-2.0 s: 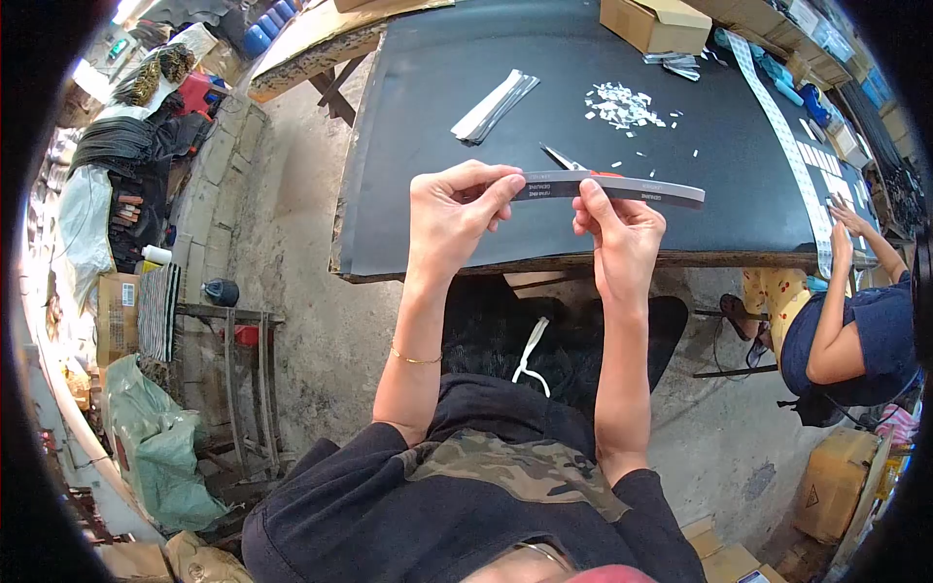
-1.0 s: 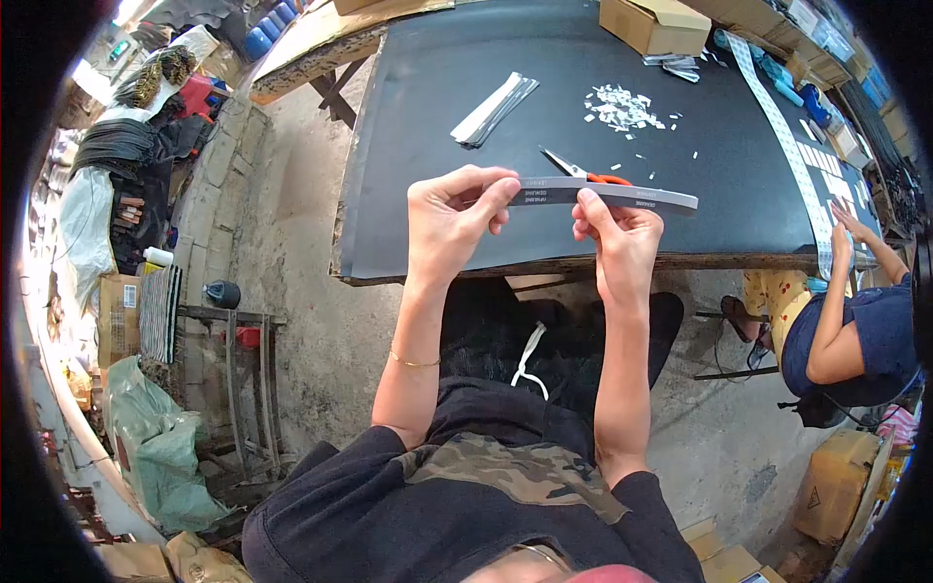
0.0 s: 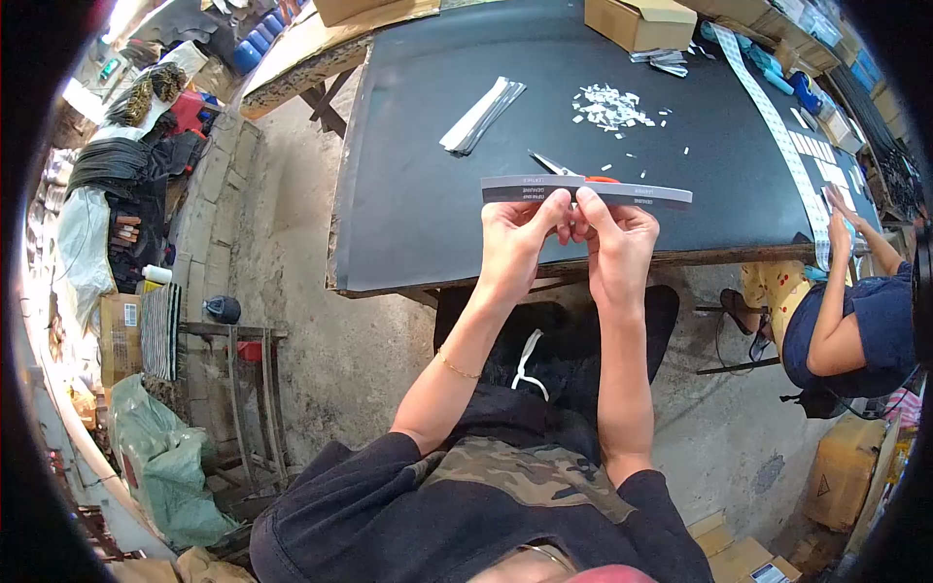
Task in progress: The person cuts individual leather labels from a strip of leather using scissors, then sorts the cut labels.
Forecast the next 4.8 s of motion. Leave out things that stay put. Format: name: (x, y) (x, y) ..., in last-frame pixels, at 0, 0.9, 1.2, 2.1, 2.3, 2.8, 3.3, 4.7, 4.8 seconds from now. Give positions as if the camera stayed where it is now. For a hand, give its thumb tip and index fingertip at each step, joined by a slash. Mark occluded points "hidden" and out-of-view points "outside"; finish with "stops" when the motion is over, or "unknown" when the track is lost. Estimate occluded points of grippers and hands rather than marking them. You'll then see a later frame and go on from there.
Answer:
stack of black and grey label strips: (586, 189) (575, 195) (578, 201) (548, 204) (545, 214) (569, 381) (585, 397) (585, 395) (586, 389)
left hand: (564, 199)/(575, 203) (523, 192)/(526, 188) (524, 197)/(528, 194) (513, 195)/(518, 193) (498, 200)/(507, 190) (547, 372)/(554, 363) (568, 384)/(574, 380) (570, 380)/(573, 376) (573, 373)/(576, 362)
right hand: (584, 196)/(578, 199) (577, 198)/(573, 204) (579, 205)/(575, 212) (571, 210)/(569, 192) (578, 216)/(577, 207) (594, 386)/(593, 381) (604, 405)/(602, 399) (603, 402)/(604, 394) (605, 399)/(607, 388)

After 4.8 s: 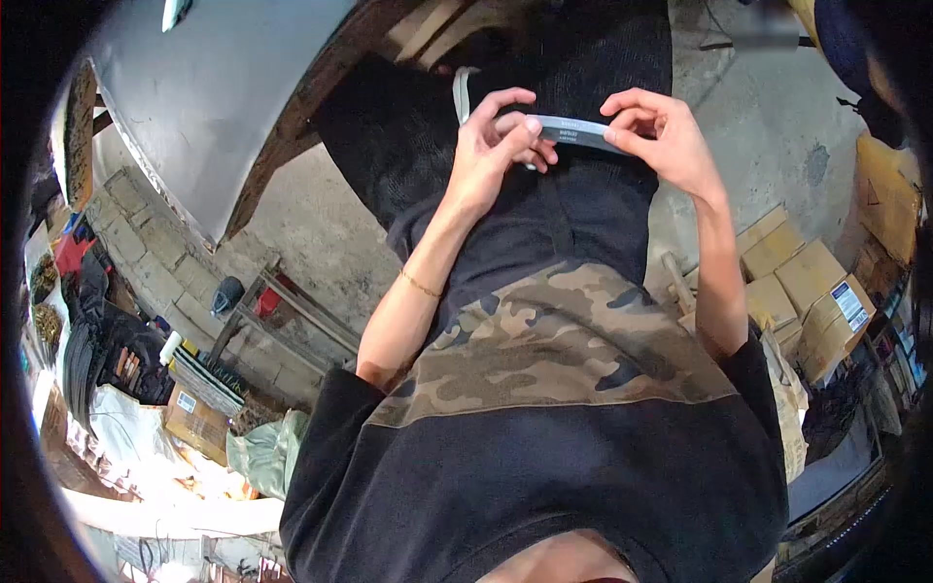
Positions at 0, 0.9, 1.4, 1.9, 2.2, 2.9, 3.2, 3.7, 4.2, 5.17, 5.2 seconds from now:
stack of black and grey label strips: (573, 133) outside outside hidden hidden hidden hidden hidden hidden hidden hidden
left hand: (535, 120)/(533, 98) outside outside unknown
right hand: (609, 136)/(605, 116) outside unknown

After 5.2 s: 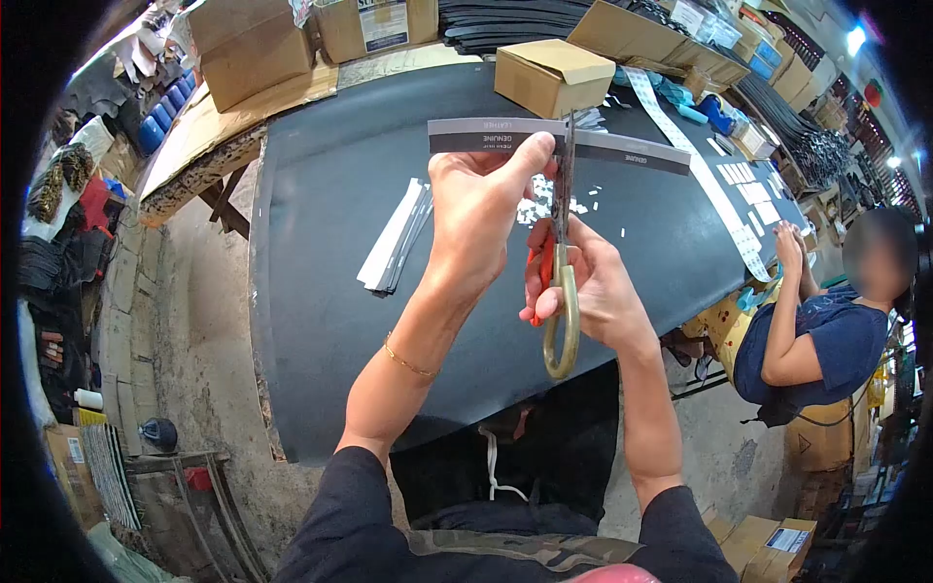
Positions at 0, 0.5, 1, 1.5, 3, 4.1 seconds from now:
scissors with orange and olive handles: (561, 251) (544, 236) (534, 248) (511, 275) (494, 301) (494, 301)
stack of black and grey label strips: (561, 141) (543, 157) (529, 185) (467, 155) (484, 184) (558, 231)
short black and grey label piece: hidden hidden hidden (554, 222) (547, 198) (598, 144)
left hand: (546, 147)/(550, 146) (536, 158)/(536, 161) (523, 185)/(525, 187) (493, 155)/(495, 162) (522, 199)/(517, 194) (495, 202)/(489, 203)
right hand: (522, 311)/(529, 245) (522, 258)/(524, 240) (522, 256)/(517, 249) (496, 298)/(528, 276) (553, 203)/(551, 207) (610, 134)/(611, 137)

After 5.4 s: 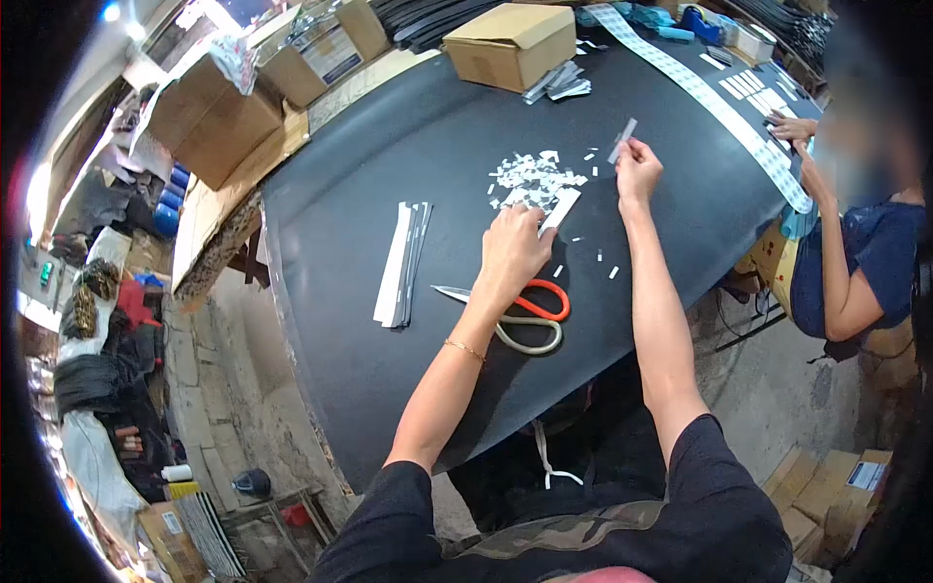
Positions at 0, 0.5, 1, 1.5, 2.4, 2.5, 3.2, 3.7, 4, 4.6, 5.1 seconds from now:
stack of black and grey label strips: (560, 211) (568, 215) (525, 178) (417, 223) (436, 226) (420, 230) (389, 238) (398, 231) (405, 234) (431, 231) (423, 238)
short black and grey label piece: (622, 141) (611, 138) (611, 138) (481, 268) (479, 277) stops
left hand: (553, 232)/(543, 222) (549, 230)/(545, 231) (511, 195)/(514, 197) (403, 248)/(412, 245) (421, 250)/(419, 253) (412, 248)/(415, 249) (399, 246)/(411, 243) (404, 247)/(411, 245) (397, 244)/(397, 242) (419, 248)/(418, 245) (412, 251)/(401, 243)
right hand: (621, 144)/(623, 141) (618, 140)/(618, 137) (618, 141)/(620, 139) (484, 269)/(473, 257) (447, 210)/(444, 205) (454, 205)/(451, 197) (470, 182)/(457, 204) (450, 219)/(443, 199) (456, 207)/(453, 194) (442, 221)/(444, 210) (428, 237)/(430, 227)

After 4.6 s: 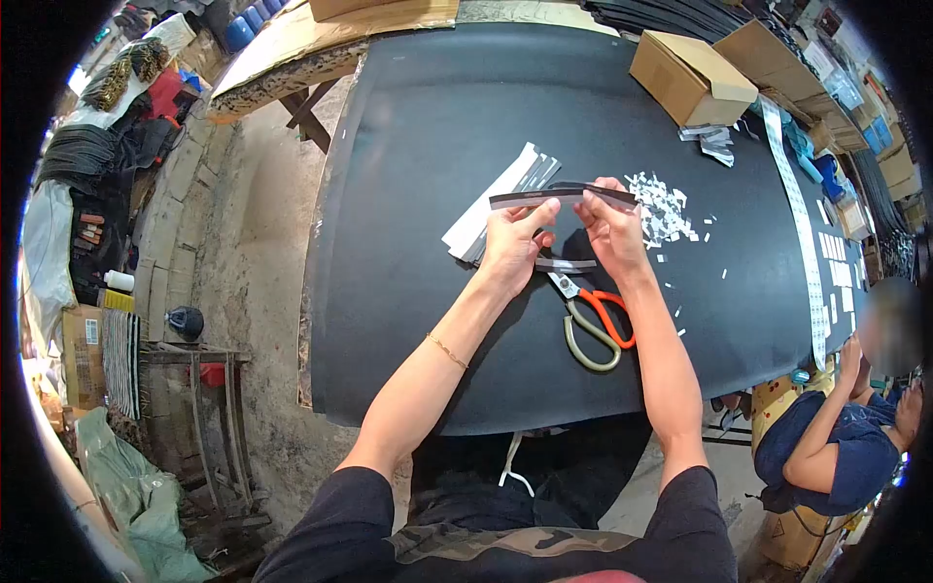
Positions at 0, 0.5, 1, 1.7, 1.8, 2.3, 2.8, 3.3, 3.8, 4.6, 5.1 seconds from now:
stack of black and grey label strips: (563, 194) (551, 196) (600, 186) (566, 228) (569, 232) (577, 253) (578, 236) (582, 233) (556, 213) (565, 216) (579, 219)
left hand: (553, 205)/(550, 200) (543, 202)/(530, 186) (565, 211)/(571, 200) (563, 211)/(565, 220) (565, 216)/(568, 221) (581, 227)/(577, 231) (578, 229)/(576, 233) (581, 231)/(578, 230) (549, 204)/(551, 203) (562, 207)/(564, 209) (570, 211)/(578, 220)
right hand: (590, 195)/(598, 186) (573, 201)/(576, 192) (593, 194)/(592, 170) (569, 218)/(571, 173) (570, 210)/(580, 160) (598, 186)/(598, 177) (599, 188)/(597, 171) (595, 192)/(594, 174) (583, 211)/(588, 169) (575, 208)/(570, 203) (589, 194)/(594, 166)

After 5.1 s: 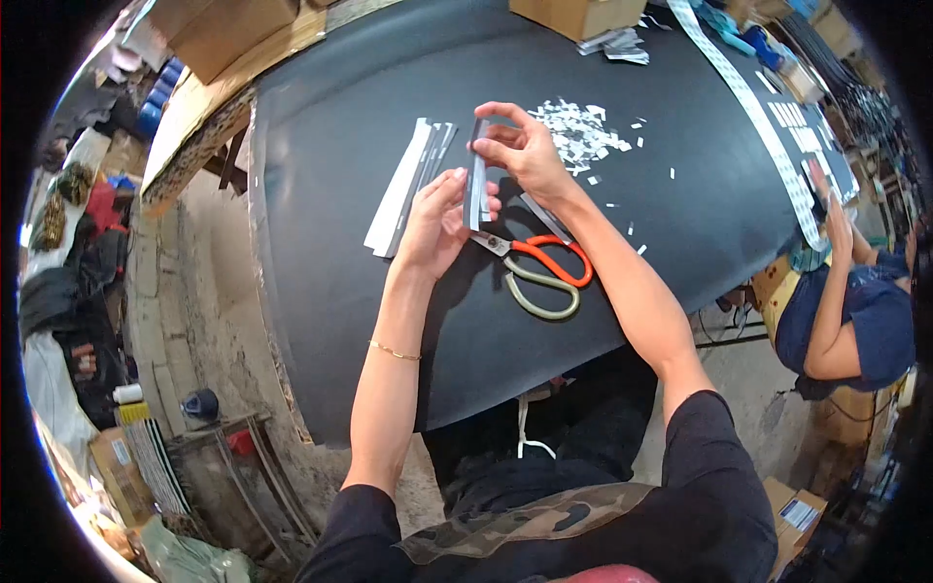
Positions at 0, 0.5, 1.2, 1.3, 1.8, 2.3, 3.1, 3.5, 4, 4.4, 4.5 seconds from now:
stack of black and grey label strips: (477, 175) (472, 194) (470, 202) (470, 210) (467, 209) (461, 218) (465, 210) (467, 205) (489, 179) (477, 196) (480, 197)
right hand: (478, 146)/(476, 116) (470, 152)/(462, 135) (472, 156)/(463, 147) (472, 157)/(462, 150) (468, 161)/(461, 153) (468, 162)/(460, 155) (467, 161)/(460, 158) (473, 157)/(467, 150) (497, 131)/(495, 124) (480, 151)/(476, 141) (479, 152)/(477, 143)

